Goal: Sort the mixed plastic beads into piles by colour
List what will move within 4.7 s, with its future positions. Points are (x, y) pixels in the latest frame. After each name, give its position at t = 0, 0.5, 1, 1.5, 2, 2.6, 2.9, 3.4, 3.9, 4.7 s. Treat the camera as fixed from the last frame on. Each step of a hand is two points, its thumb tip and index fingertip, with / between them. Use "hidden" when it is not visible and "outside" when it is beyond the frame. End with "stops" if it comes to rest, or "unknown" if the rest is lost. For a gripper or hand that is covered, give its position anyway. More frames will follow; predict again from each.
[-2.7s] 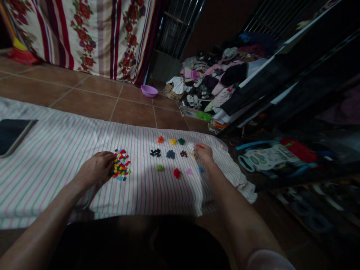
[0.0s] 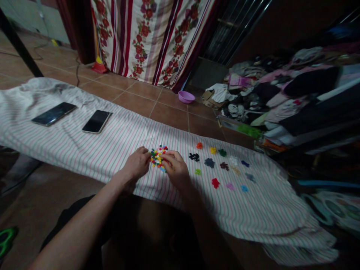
right hand: (164, 160)/(159, 157) (160, 163)/(157, 162) (160, 160)/(158, 162) (162, 161)/(157, 160) (157, 160)/(156, 159) (157, 160)/(156, 161) (156, 161)/(155, 161) stops

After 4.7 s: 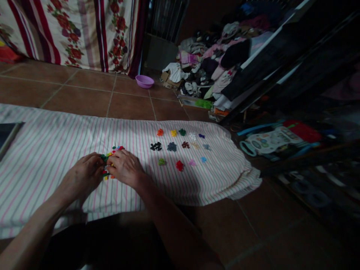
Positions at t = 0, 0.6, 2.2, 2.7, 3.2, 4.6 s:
white plastic bead: hidden (114, 158) (188, 142) (196, 134) (195, 135) hidden
left hand: (102, 166)/(102, 169) (100, 165)/(103, 166) (102, 164)/(104, 166) (103, 164)/(105, 165) (103, 165)/(106, 165) (104, 175)/(105, 162)
right hand: (106, 167)/(109, 166) (115, 159)/(115, 163) (188, 143)/(187, 140) (199, 135)/(196, 133) (198, 136)/(194, 134) (124, 172)/(118, 171)

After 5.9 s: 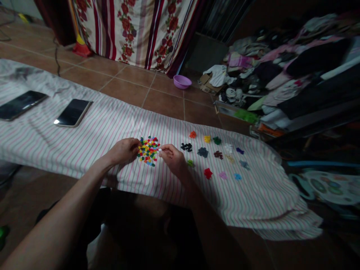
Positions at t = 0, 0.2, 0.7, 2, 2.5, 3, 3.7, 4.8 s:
white plastic bead: (160, 150) (164, 147) (184, 144) (233, 151) (233, 150) hidden hidden hidden
left hand: (137, 149)/(140, 148) (138, 148)/(141, 148) (143, 146)/(140, 149) (141, 139)/(138, 142) (139, 139)/(138, 140) (136, 139)/(136, 140) (138, 147)/(137, 146) (138, 149)/(136, 147)
right hand: (160, 152)/(160, 151) (164, 150)/(165, 148) (183, 147)/(185, 146) (236, 151)/(236, 151) (233, 153)/(231, 149) (238, 146)/(236, 143) (159, 163)/(155, 160) (161, 166)/(157, 165)

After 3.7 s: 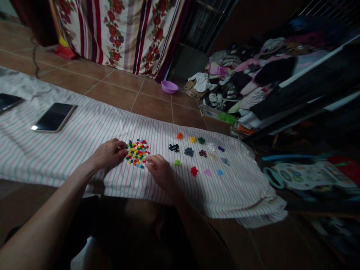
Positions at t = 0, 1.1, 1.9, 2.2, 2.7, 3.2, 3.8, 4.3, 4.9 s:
red plastic bead: (144, 161) (149, 164) (198, 172) (197, 173) (198, 172) hidden hidden hidden hidden
dark green plastic bead: hidden hidden hidden hidden hidden hidden (142, 166) (146, 164) (165, 155)
left hand: (126, 150)/(126, 148) (127, 152)/(125, 150) (131, 167)/(130, 143) (130, 166)/(130, 144) stops
right hand: (149, 164)/(144, 161) (151, 167)/(146, 167) (198, 175)/(199, 177) (199, 176)/(199, 178) (199, 174)/(198, 176) (164, 171)/(162, 171) (143, 168)/(141, 166) (149, 168)/(145, 167) (167, 159)/(164, 158)

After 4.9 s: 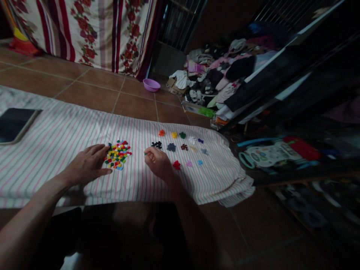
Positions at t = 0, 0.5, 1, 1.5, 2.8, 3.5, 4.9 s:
dark green plastic bead: (146, 153) (180, 143) (187, 132) (187, 133) hidden hidden hidden
light blue plastic bead: hidden hidden hidden (121, 169) (121, 168) (132, 166) (201, 161)
right hand: (149, 157)/(145, 156) (181, 144)/(179, 142) (190, 134)/(186, 132) (189, 133)/(185, 132) (119, 170)/(117, 168) (137, 168)/(131, 168) (206, 163)/(200, 159)

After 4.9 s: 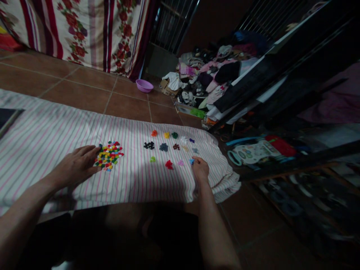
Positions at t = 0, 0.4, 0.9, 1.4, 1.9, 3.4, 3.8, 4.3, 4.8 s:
pile of mixed-colour beads: (109, 155) (109, 155) (109, 155) (111, 151) (114, 150) (112, 154) (112, 155) (111, 155) (114, 154)
left hand: (99, 163)/(100, 149) (100, 164)/(100, 148) (110, 172)/(100, 147) (108, 155)/(110, 144) (124, 157)/(122, 145) (118, 162)/(118, 147) (114, 166)/(116, 151) (117, 169)/(114, 150) (120, 164)/(120, 150)
right hand: (197, 161)/(192, 158) (199, 154)/(197, 150) (128, 162)/(124, 151) (122, 154)/(114, 151) (128, 151)/(121, 149) (128, 150)/(122, 150) (123, 147)/(122, 149) (117, 149)/(117, 149) (122, 146)/(121, 145)

